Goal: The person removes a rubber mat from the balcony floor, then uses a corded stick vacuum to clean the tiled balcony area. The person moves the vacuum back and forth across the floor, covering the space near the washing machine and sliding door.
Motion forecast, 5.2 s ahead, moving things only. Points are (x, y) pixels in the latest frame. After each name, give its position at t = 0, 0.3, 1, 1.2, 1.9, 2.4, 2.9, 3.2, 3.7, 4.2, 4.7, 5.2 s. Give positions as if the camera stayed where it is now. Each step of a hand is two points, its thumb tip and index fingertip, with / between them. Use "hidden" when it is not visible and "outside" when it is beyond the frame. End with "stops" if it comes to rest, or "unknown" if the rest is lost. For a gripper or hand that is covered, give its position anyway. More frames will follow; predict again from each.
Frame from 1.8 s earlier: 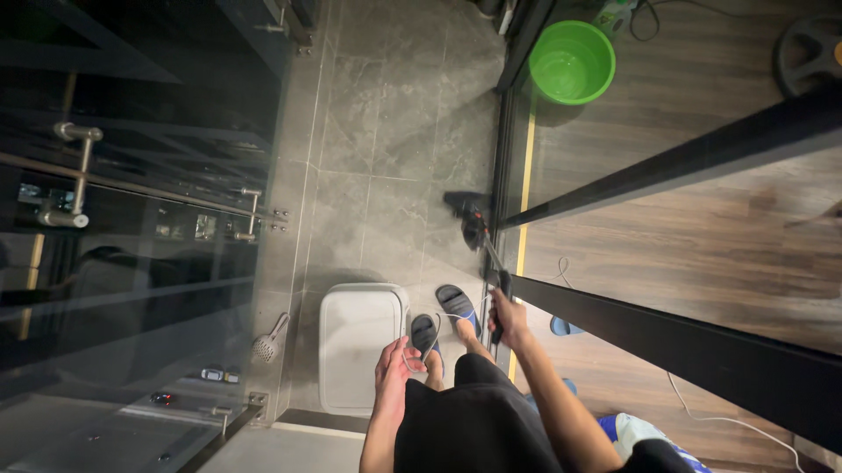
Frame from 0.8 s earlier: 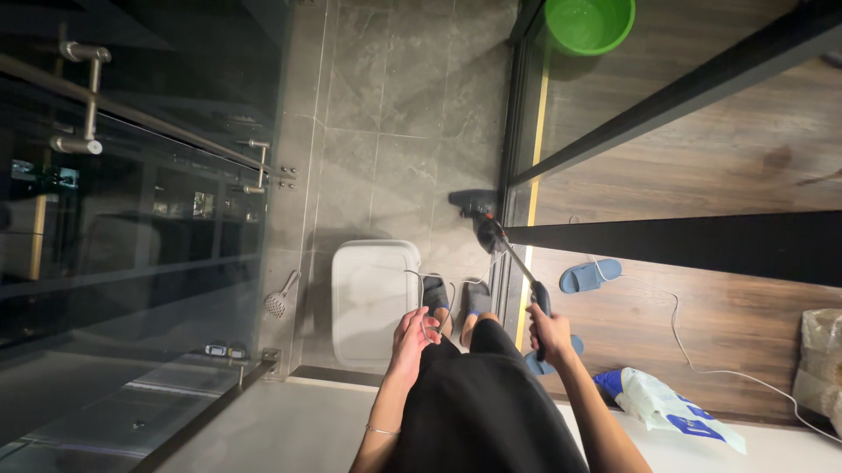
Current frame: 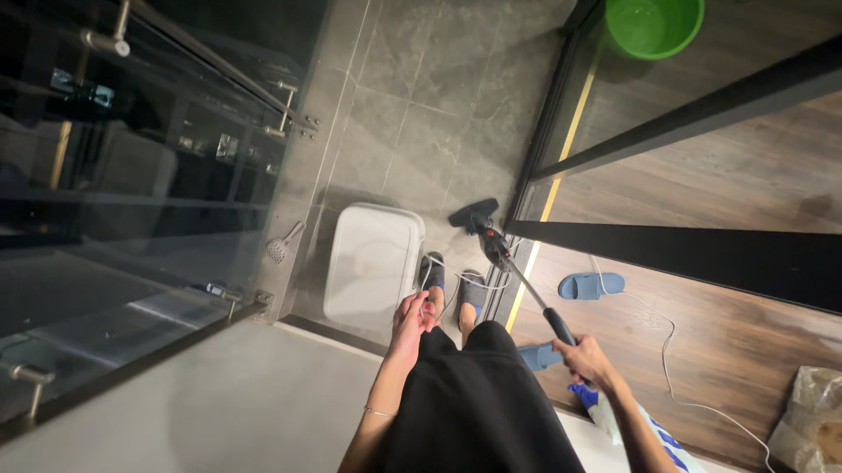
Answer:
black stick vacuum cleaner: (496, 248) (485, 224) (483, 242) (478, 238) (438, 215) (462, 250) (403, 178) (357, 134) (361, 157) (340, 160) (402, 169) (397, 111)
grey vacuum power cord: (424, 300) (422, 312) (422, 315) (422, 320) (402, 310) (417, 307) (399, 275) (378, 240) (358, 228) (364, 232) (376, 240) (383, 230)
left hand: (422, 297)/(427, 296) (416, 310)/(422, 306) (420, 313)/(425, 310) (421, 316)/(426, 317) (403, 310)/(409, 307) (418, 304)/(425, 305) (400, 276)/(409, 277) (376, 241)/(391, 243) (358, 233)/(370, 232) (361, 236)/(373, 233) (369, 236)/(382, 232) (377, 227)/(390, 223)
right hand: (555, 343)/(558, 356) (543, 306)/(548, 317) (552, 319)/(562, 327) (549, 319)/(563, 325) (498, 279)/(506, 291) (524, 322)/(531, 334) (467, 221)/(478, 225) (430, 164)/(440, 162) (445, 179)/(452, 181) (416, 191)/(430, 200) (455, 233)/(465, 248) (439, 177)/(448, 192)

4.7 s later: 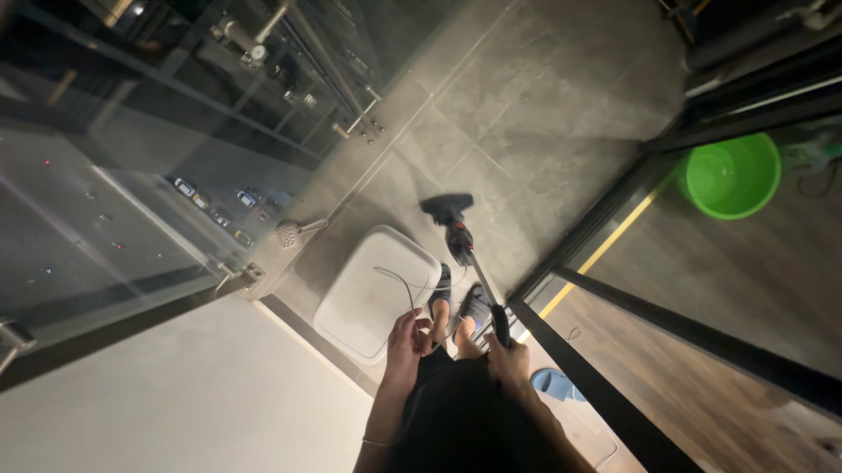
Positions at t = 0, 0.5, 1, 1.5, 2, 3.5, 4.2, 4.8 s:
black stick vacuum cleaner: (460, 244) (483, 191) (486, 241) (510, 200) (518, 244) (568, 230) (592, 219) (559, 276)
grey vacuum power cord: (414, 319) (427, 316) (429, 322) (443, 325) (444, 326) (450, 330) (457, 332) (463, 324)
left hand: (410, 316)/(421, 311) (423, 313)/(435, 309) (425, 317)/(436, 311) (437, 325)/(449, 320) (441, 324)/(452, 319) (444, 326)/(458, 322) (452, 330)/(465, 328) (461, 317)/(470, 317)
right hand: (487, 334)/(490, 353) (495, 274)/(497, 291) (482, 313)/(482, 330) (522, 273)/(522, 283) (504, 308)/(495, 322) (554, 299)/(548, 311) (572, 273)/(571, 287) (521, 329)/(511, 339)

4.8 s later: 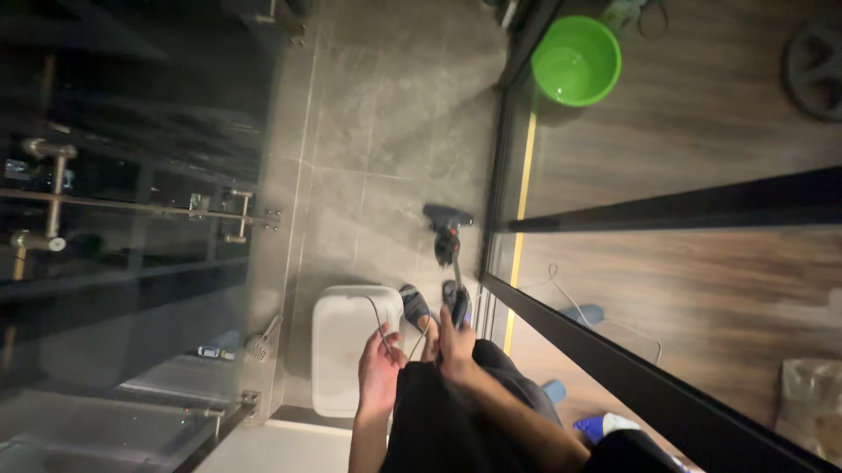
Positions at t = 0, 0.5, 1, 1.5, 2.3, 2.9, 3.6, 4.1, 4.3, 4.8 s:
black stick vacuum cleaner: (449, 246) (467, 223) (475, 209) (482, 193) (476, 204) (447, 265) (473, 289) (475, 361) (464, 377) (445, 365)
grey vacuum power cord: (384, 339) (386, 340) (380, 333) (382, 325) (380, 334) (378, 336) (398, 384) (396, 435) (393, 437) (391, 444)
left hand: (376, 335)/(389, 328) (379, 333)/(391, 326) (374, 329)/(388, 323) (375, 324)/(388, 319) (373, 332)/(387, 325) (371, 329)/(385, 324) (390, 376)/(403, 370) (388, 431)/(402, 422) (387, 432)/(402, 425) (380, 435)/(395, 429)
right hand: (444, 309)/(445, 322) (461, 278)/(461, 288) (524, 189)/(532, 207) (541, 166)/(547, 184) (505, 193)/(512, 206) (459, 335)/(459, 348) (509, 385)/(514, 397) (520, 448)/(525, 460) (510, 470)/outside (499, 463)/(502, 470)

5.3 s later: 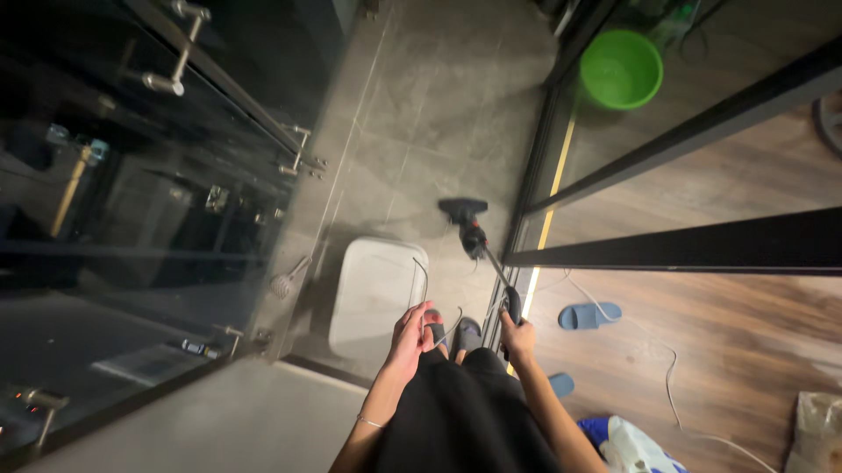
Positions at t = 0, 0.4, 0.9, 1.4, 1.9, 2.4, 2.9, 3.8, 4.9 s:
black stick vacuum cleaner: (475, 242) (483, 225) (494, 98) (499, 134) (478, 41) (440, 66) (425, 1) (426, 6) (421, 53)
grey vacuum power cord: (424, 309) (429, 278) (440, 216) (446, 177) (418, 132) (401, 87) (394, 83) (389, 76) (376, 100)
left hand: (421, 306)/(432, 305) (424, 273)/(437, 273) (433, 213)/(447, 214) (439, 167)/(451, 170) (414, 126)/(428, 131) (401, 81)/(409, 87) (392, 76)/(403, 83) (388, 71)/(401, 75) (379, 94)/(389, 100)
right hand: (499, 306)/(502, 323) (497, 279)/(496, 295) (508, 163)/(512, 176) (511, 184)/(514, 200) (489, 106)/(493, 121) (486, 118)/(491, 128) (450, 65)/(454, 77) (447, 63)/(450, 78) (467, 118)/(473, 124)

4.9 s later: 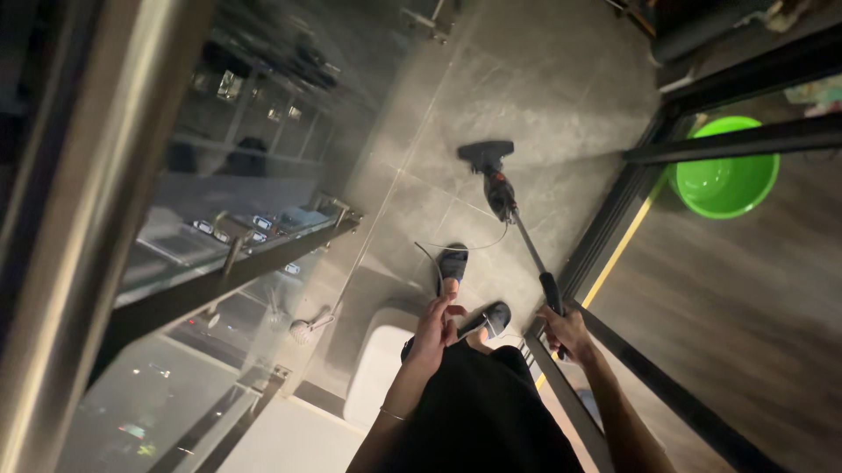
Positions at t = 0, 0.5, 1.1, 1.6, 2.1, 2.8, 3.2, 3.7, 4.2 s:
black stick vacuum cleaner: (501, 197) (481, 266) (444, 292) (442, 299) (466, 310) (469, 240) (483, 256) (529, 242) (544, 305)
grey vacuum power cord: (441, 301) (438, 344) (440, 405) (437, 413) (437, 413) (438, 347) (417, 285) (437, 295) (465, 293)
left hand: (446, 299)/(455, 297) (434, 344)/(450, 339) (429, 407)/(438, 391) (427, 415)/(438, 398) (425, 416)/(436, 398) (435, 340)/(444, 333) (418, 280)/(428, 283) (437, 291)/(450, 295) (478, 286)/(485, 292)
right hand: (539, 312)/(545, 321) (573, 334)/(583, 340) (513, 341)/(526, 344) (525, 327)/(537, 328) (529, 347)/(539, 357) (503, 307)/(515, 311) (480, 330)/(475, 349) (492, 280)/(480, 289) (497, 331)/(484, 340)

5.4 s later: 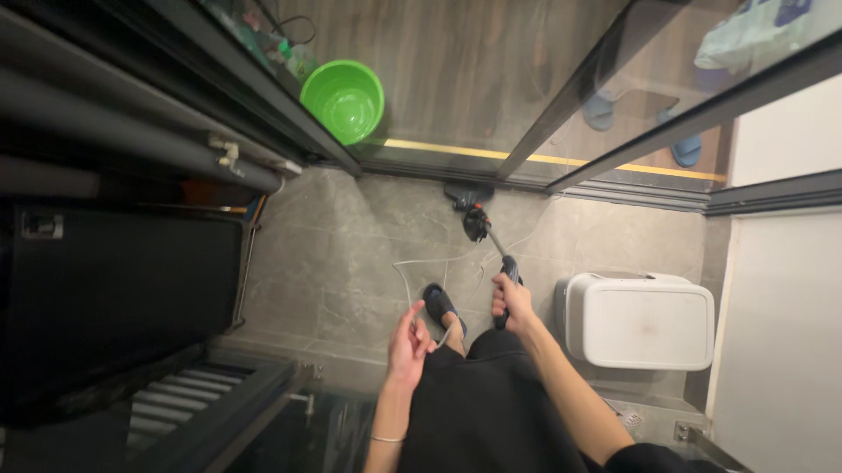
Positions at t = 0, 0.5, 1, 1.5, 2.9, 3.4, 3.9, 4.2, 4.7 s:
black stick vacuum cleaner: (478, 225) (512, 263) (531, 256) (545, 292) (482, 285) (433, 246) (508, 254) (481, 258) (439, 285)
grey vacuum power cord: (414, 318) (435, 324) (443, 328) (463, 358) (437, 338) (464, 357) (507, 361) (510, 369) (493, 378)
left hand: (408, 311)/(423, 303) (431, 314)/(448, 314) (450, 325)/(452, 330) (465, 343)/(468, 351) (429, 329)/(436, 334) (461, 356)/(459, 350) (498, 356)/(507, 360) (502, 365)/(508, 364) (483, 374)/(491, 373)
right hand: (494, 278)/(501, 286) (526, 317)/(529, 325) (572, 317)/(580, 324) (552, 348)/(548, 356) (536, 355)/(543, 359) (508, 295)/(514, 290) (605, 260)/(619, 249) (580, 250)/(592, 235) (511, 295)/(524, 295)

